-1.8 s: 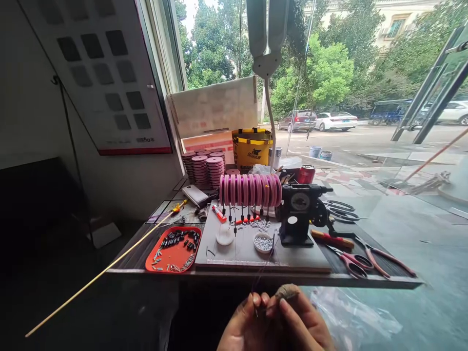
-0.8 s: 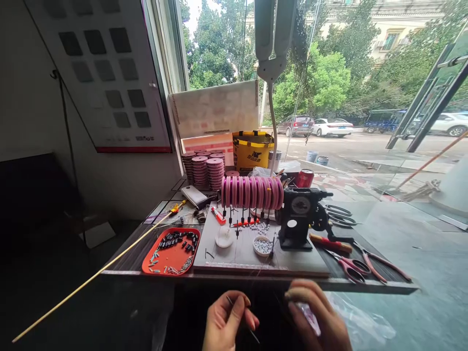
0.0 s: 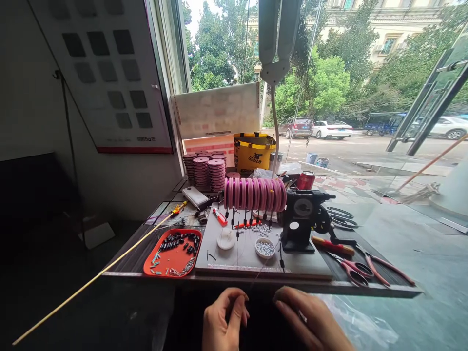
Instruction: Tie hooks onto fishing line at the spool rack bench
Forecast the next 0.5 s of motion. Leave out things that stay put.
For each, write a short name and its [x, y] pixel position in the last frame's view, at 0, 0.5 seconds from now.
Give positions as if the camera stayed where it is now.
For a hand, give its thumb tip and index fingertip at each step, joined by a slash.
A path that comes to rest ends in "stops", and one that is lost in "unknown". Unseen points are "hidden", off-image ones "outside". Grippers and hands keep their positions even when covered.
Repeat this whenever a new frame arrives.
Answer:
right hand: [278, 304]/[276, 314] [288, 283]/[287, 286]

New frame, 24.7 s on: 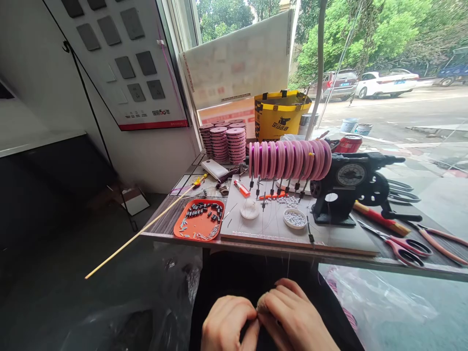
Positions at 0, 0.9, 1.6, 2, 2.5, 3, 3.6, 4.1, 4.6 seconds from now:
thin fishing line with black stoppers: hidden [262, 301] [260, 301] [257, 308] [260, 302] [263, 296] [261, 291] [260, 295] [253, 257]
small metal swivel: hidden hidden hidden hidden [213, 228] [237, 276] [253, 291] [258, 295] hidden
left hand: [250, 312]/[254, 326] [254, 299]/[255, 312] [253, 301]/[256, 311] [245, 304]/[246, 317] [212, 225]/[212, 230] [236, 257]/[231, 263] [258, 294]/[240, 280] [257, 301]/[250, 284] [248, 288]/[247, 278]
right hand: [266, 305]/[265, 323] [267, 302]/[269, 311] [268, 298]/[269, 308] [262, 307]/[265, 320] unknown

